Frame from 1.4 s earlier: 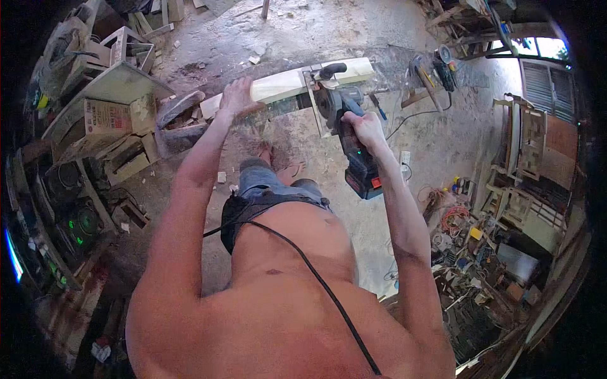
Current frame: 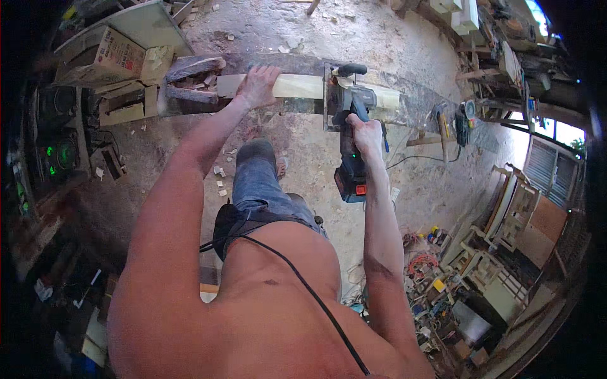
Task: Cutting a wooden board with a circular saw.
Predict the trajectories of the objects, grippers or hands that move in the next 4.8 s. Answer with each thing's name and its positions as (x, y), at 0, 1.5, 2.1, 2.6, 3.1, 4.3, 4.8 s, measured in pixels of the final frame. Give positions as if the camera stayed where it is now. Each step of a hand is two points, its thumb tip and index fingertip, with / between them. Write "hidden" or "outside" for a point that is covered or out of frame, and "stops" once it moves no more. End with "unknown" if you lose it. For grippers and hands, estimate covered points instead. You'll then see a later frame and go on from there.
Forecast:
cordless circular saw: (352, 114) (369, 146) (341, 130) (342, 116) (345, 105) (348, 149) (332, 129)
curved pale wooden board: (305, 87) (314, 76) (304, 87) (307, 86) (307, 86) (308, 84) (302, 86)
right hand: (349, 117)/(355, 134) (370, 156)/(363, 168) (338, 136)/(344, 151) (339, 120)/(346, 133) (342, 107)/(350, 123) (352, 158)/(346, 170) (331, 133)/(336, 151)

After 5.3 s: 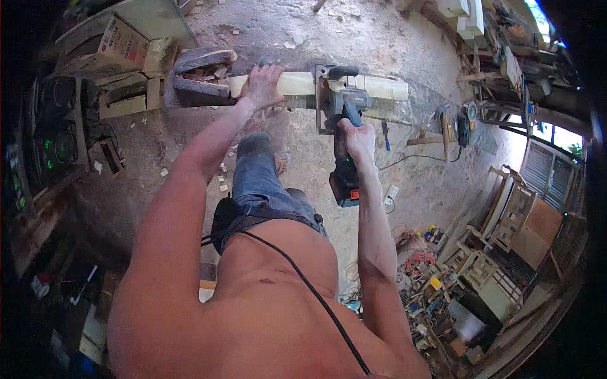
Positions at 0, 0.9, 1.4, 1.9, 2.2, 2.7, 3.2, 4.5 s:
cordless circular saw: (345, 116) (350, 75) (390, 171) (353, 193) (342, 136) (337, 120) (337, 109) (388, 195)
curved pale wooden board: (311, 83) (314, 84) (322, 70) (320, 78) (313, 81) (304, 84) (305, 85) (319, 71)
left hand: (289, 95)/(280, 73) (288, 97)/(282, 73) (286, 79)/(281, 71) (280, 93)/(275, 67) (279, 93)/(274, 70) (282, 94)/(273, 76) (279, 96)/(276, 76) (280, 79)/(280, 73)
right hand: (343, 121)/(347, 133) (350, 79)/(353, 94) (389, 179)/(385, 188) (352, 201)/(347, 208) (341, 142)/(343, 153) (333, 126)/(339, 141) (335, 113)/(342, 130) (387, 208)/(387, 211)

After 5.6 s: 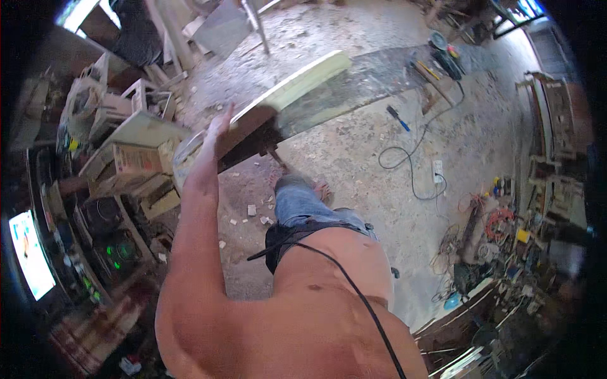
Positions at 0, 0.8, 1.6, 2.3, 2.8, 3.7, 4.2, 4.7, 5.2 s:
cordless circular saw: hidden (404, 247) (415, 207) (420, 187) (432, 195) (419, 174) (414, 196) (423, 188) (414, 179)
curved pale wooden board: (280, 98) (286, 100) (295, 121) (243, 52) (212, 4) stops
curved pale wooden board: outside outside outside outside outside outside (316, 39) (304, 103) (300, 105)
left hand: (233, 104)/(227, 117) (237, 113)/(231, 129) (276, 151)/(260, 128) (249, 73)/(231, 78) (230, 24)/(210, 21) outside (301, 74)/(289, 57) (270, 140)/(270, 119) (286, 130)/(277, 103)
right hand: (379, 286)/(377, 288) (403, 252)/(402, 256) (416, 213)/(414, 219) (425, 198)/(426, 205) (434, 198)/(434, 202) (424, 173)/(421, 177) (416, 197)/(415, 201) (423, 191)/(422, 197) (416, 187)/(419, 193)

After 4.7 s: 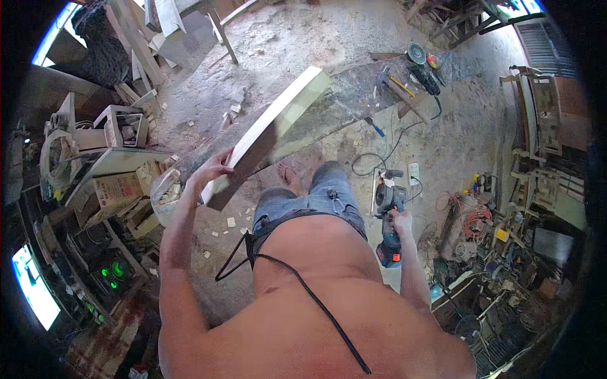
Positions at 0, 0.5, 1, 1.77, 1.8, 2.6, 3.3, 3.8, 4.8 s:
cordless circular saw: (390, 207) (380, 200) (376, 208) (330, 160) (328, 159) (319, 164) (311, 147) (303, 135) (345, 160)
curved pale wooden board: (266, 131) (262, 131) (260, 132) (267, 144) (266, 145) (263, 149) (264, 150) (265, 151) (269, 141)
left hand: (234, 172)/(234, 146) (251, 155)/(240, 128) (248, 144)/(249, 128) (265, 156)/(253, 138) (266, 156)/(253, 136) (271, 155)/(255, 137) (274, 155)/(257, 138) (274, 156)/(257, 140) (271, 152)/(256, 129)
right hand: (390, 209)/(388, 216) (382, 209)/(385, 214) (377, 222)/(381, 221) (332, 170)/(340, 170) (329, 168)/(338, 168) (317, 168)/(333, 174) (306, 151)/(325, 160) (300, 139)/(317, 148) (350, 166)/(354, 172)

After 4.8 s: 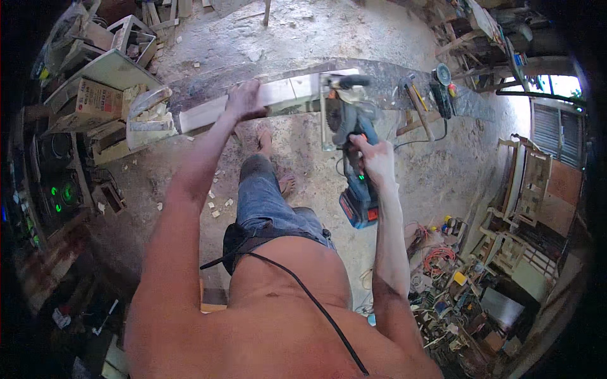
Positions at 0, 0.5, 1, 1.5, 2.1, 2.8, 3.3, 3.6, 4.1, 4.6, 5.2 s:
cordless circular saw: (350, 131) (333, 129) (330, 120) (326, 100) (347, 68) (333, 151) (304, 133) (304, 127) (301, 112) (297, 83) (337, 151)
curved pale wooden board: (270, 96) (266, 100) (267, 101) (266, 100) (257, 94) (261, 98) (260, 99) (260, 102) (262, 102) (262, 102) (266, 89)
left hand: (266, 109)/(259, 82) (264, 114)/(254, 91) (264, 113)/(255, 89) (266, 115)/(256, 91) (257, 105)/(247, 85) (255, 114)/(249, 86) (240, 116)/(229, 98) (242, 118)/(230, 98) (249, 120)/(237, 97) (248, 119)/(236, 96) (243, 97)/(241, 90)
right hand: (354, 137)/(355, 148) (331, 132)/(339, 145) (328, 121)/(341, 139) (324, 101)/(334, 118) (355, 64)/(354, 80) (336, 157)/(339, 169) (301, 135)/(315, 152) (297, 131)/(312, 146) (297, 115)/(313, 132) (294, 82)/(311, 97) (336, 160)/(340, 166)

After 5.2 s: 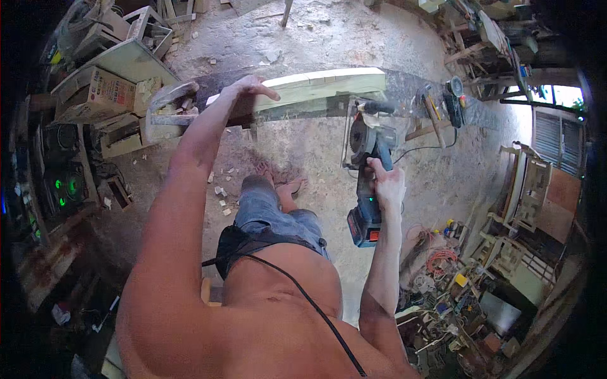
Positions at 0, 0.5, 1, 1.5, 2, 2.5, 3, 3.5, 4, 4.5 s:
cordless circular saw: (370, 154) (330, 143) (323, 130) (320, 115) (327, 82) (385, 210) (366, 269) (373, 249) (350, 160) (326, 140)
curved pale wooden board: (299, 90) (292, 103) (289, 104) (291, 105) (296, 103) (298, 89) (291, 86) (292, 86) (304, 95) (299, 98)
left hand: (277, 95)/(273, 89) (283, 116)/(268, 95) (280, 119)/(270, 97) (281, 118)/(272, 98) (284, 118)/(276, 96) (273, 101)/(268, 90) (244, 109)/(239, 91) (250, 100)/(254, 91) (258, 115)/(255, 88) (267, 115)/(260, 92)
right hand: (370, 162)/(371, 168) (328, 144)/(338, 159) (321, 133)/(332, 148) (318, 114)/(331, 132) (327, 80)/(333, 95) (385, 221)/(388, 223) (365, 277)/(362, 281) (372, 251)/(371, 257) (355, 168)/(360, 178) (322, 145)/(331, 159)

